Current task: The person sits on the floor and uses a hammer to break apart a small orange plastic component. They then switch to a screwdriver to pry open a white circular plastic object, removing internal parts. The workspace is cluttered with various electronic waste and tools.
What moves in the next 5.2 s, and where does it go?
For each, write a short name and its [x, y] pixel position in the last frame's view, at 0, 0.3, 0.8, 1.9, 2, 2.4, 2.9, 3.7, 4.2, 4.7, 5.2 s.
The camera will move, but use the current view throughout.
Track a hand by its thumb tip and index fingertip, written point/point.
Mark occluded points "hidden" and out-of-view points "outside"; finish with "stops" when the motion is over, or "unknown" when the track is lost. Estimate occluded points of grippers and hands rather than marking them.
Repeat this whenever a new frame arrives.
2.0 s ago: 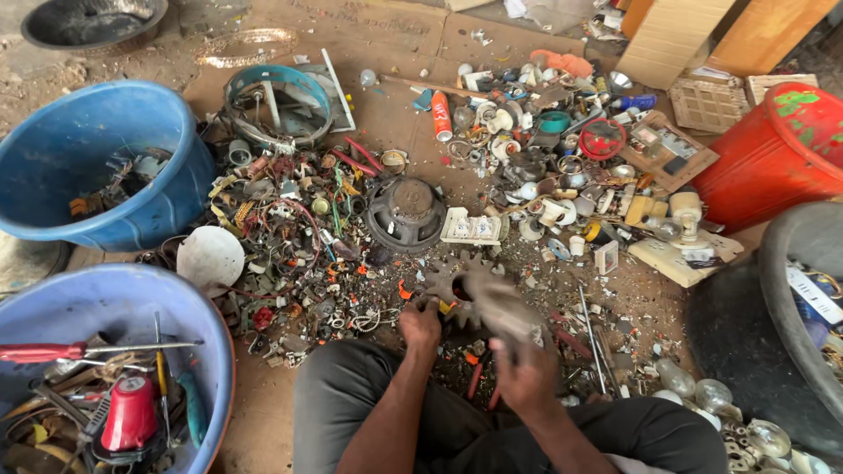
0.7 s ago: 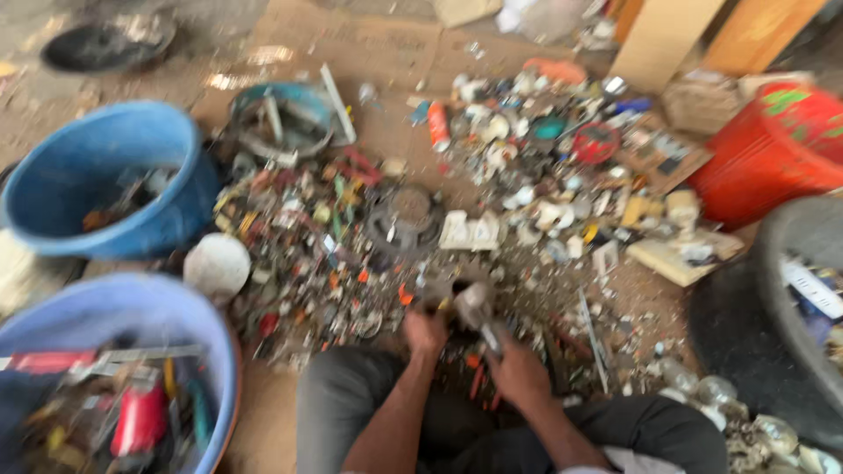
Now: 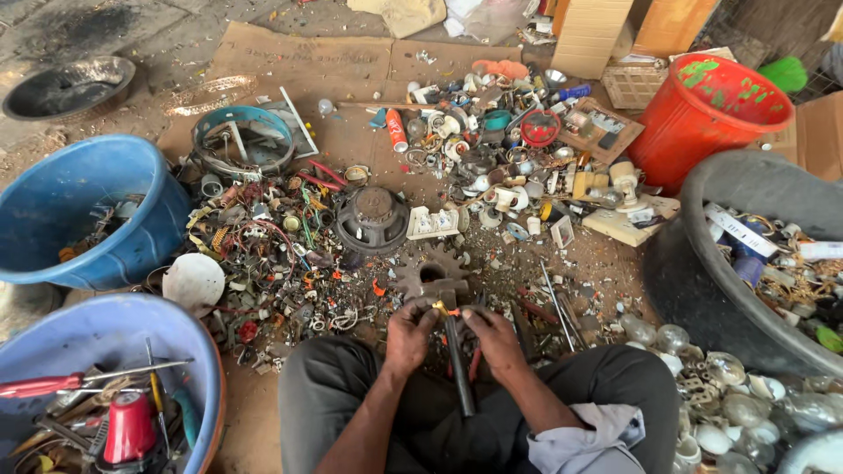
small orange plastic component: [447, 309] [453, 321] [457, 337] hidden hidden hidden hidden hidden hidden hidden hidden
white circular plastic socket: [518, 232] [518, 232] [518, 232] [518, 232] [518, 232] [518, 232] [503, 236] [443, 336] [382, 322] [389, 326] [369, 311]
left hand: [434, 315]/[439, 310] [454, 328]/[454, 321] [455, 343]/[453, 333] [413, 306]/[416, 305] [402, 303]/[403, 304] [402, 284]/[392, 275] [400, 286]/[395, 282] [425, 325]/[442, 324] [364, 302]/[387, 300] [367, 300]/[390, 301] [341, 288]/[366, 284]
right hand: [466, 319]/[460, 318] [471, 333]/[466, 332] [480, 343]/[474, 339] [580, 262]/[575, 259] [546, 272]/[544, 264] [533, 259]/[531, 250] [512, 239]/[516, 232] [451, 358]/[457, 353] [494, 316]/[490, 311] [486, 309]/[497, 312] [483, 308]/[497, 316]

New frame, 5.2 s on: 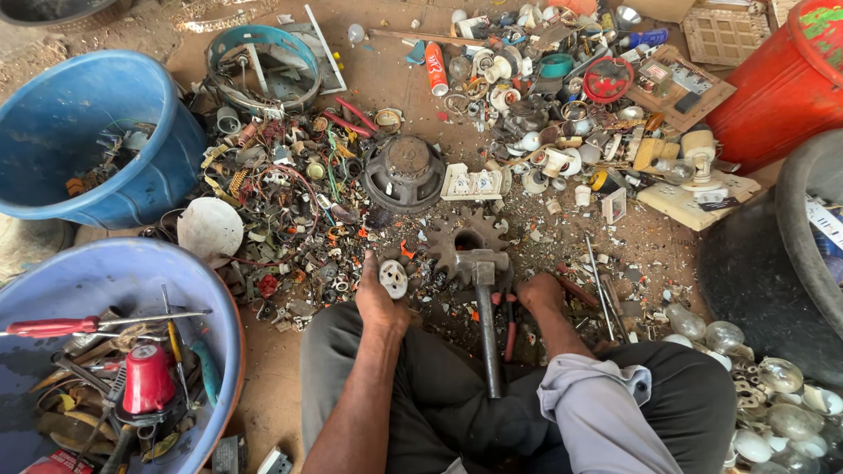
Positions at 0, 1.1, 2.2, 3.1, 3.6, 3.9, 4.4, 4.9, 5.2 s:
white circular plastic socket: [393, 279] [412, 282] [373, 279] [383, 276] [388, 277] [389, 275] [395, 275] hidden hidden
small dark-handled screwdriver: hidden [509, 315] hidden hidden hidden hidden [695, 442] [726, 463] [592, 344]
left hand: [365, 255]/[394, 253] [394, 259]/[419, 257] [346, 261]/[363, 251] [357, 257]/[374, 250] [362, 258]/[378, 254] [363, 257]/[383, 254] [360, 253]/[392, 255] [415, 258]/[405, 259] [419, 269]/[409, 270]
right hand: [517, 283]/[531, 292] [510, 328]/[511, 314] [436, 315]/[436, 318] [452, 321]/[454, 322] [450, 315]/[451, 317] [447, 318]/[442, 304] [671, 449]/[679, 426] [695, 470]/[709, 457] [581, 353]/[580, 343]

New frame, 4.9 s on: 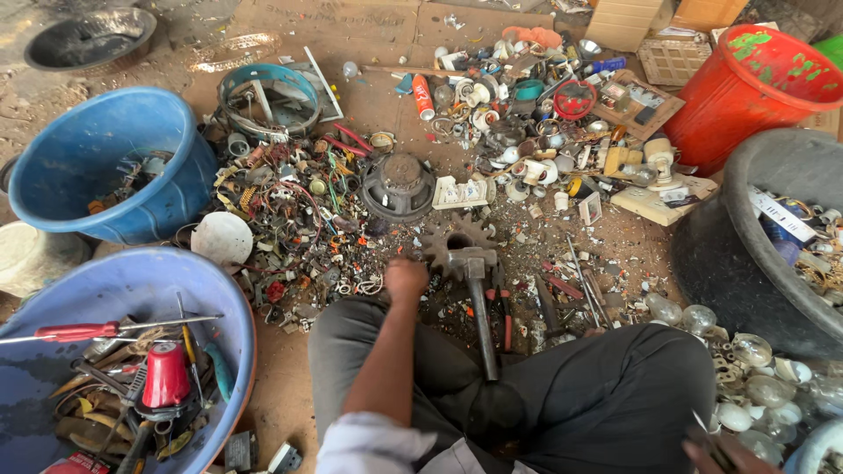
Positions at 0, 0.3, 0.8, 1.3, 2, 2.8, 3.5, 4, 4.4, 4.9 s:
small dark-handled screwdriver: [713, 442] [581, 334] [555, 329] [530, 337] [491, 349] [480, 333] [481, 333] [485, 338] stops
left hand: [416, 264]/[407, 266] [420, 275]/[411, 276] [425, 246]/[410, 247] [620, 264]/[624, 262] [438, 281]/[455, 282] [431, 283]/[444, 286] [449, 286]/[452, 283] [465, 299]/[454, 288] stops
right hand: [683, 450]/[697, 439] [572, 341]/[571, 334] [543, 329]/[544, 323] [546, 341]/[546, 326] [492, 365]/[491, 337] [476, 345]/[472, 323] [479, 343]/[473, 326] [480, 346]/[481, 326] [479, 346]/[477, 328] [488, 341]/[474, 330]

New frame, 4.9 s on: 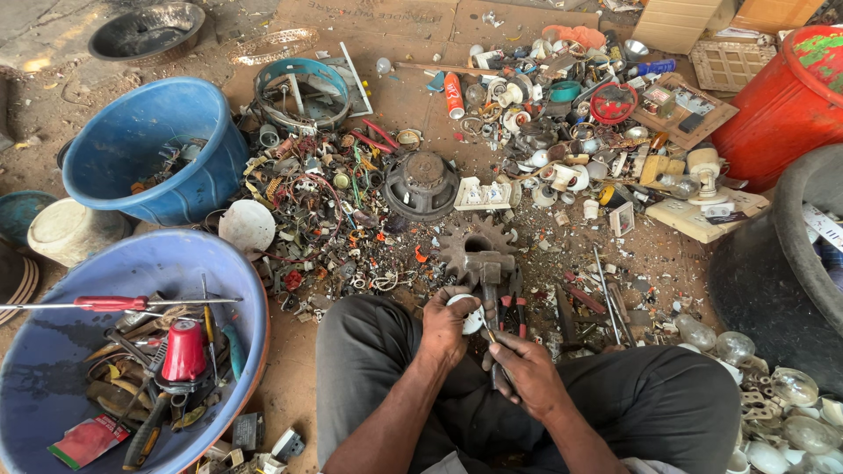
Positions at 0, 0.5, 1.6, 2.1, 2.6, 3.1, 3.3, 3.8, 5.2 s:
white circular plastic socket: [466, 313] [468, 315] [465, 315] [466, 316] [467, 317] [467, 316] [466, 317] [467, 317] [489, 326]
small dark-handled screwdriver: [494, 342] [496, 338] [497, 341] [504, 345] [506, 341] [508, 339] [508, 338] [510, 336] [512, 329]
left hand: [474, 300]/[466, 289] [478, 303]/[468, 295] [473, 302]/[462, 295] [474, 304]/[464, 296] [473, 304]/[465, 296] [472, 302]/[463, 295] [473, 301]/[463, 294] [472, 302]/[462, 294] [487, 312]/[487, 310]
right hand: [495, 346]/[482, 333] [494, 351]/[500, 329] [491, 349]/[509, 340] [496, 349]/[507, 341] [501, 344]/[510, 339] [503, 346]/[515, 335] [505, 350]/[518, 329] [507, 348]/[520, 329] [502, 331]/[506, 324]

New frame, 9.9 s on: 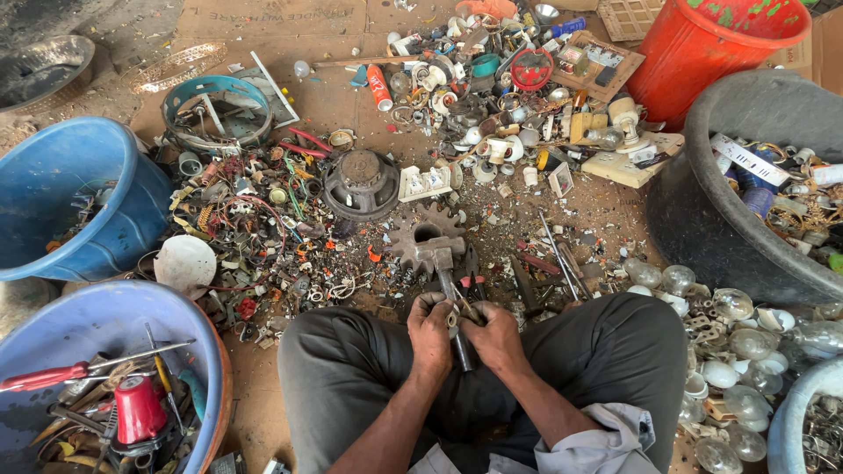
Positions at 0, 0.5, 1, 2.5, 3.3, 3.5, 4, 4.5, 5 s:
white circular plastic socket: [450, 316] [450, 316] [451, 316] [428, 307] [429, 306] [429, 306] [429, 307] [431, 307] [442, 312]
left hand: [446, 302]/[443, 299] [444, 302]/[442, 298] [446, 302]/[442, 298] [427, 295]/[416, 288] [428, 293]/[419, 287] [428, 294]/[419, 287] [432, 295]/[423, 287] [436, 297]/[426, 288] [447, 304]/[442, 296]

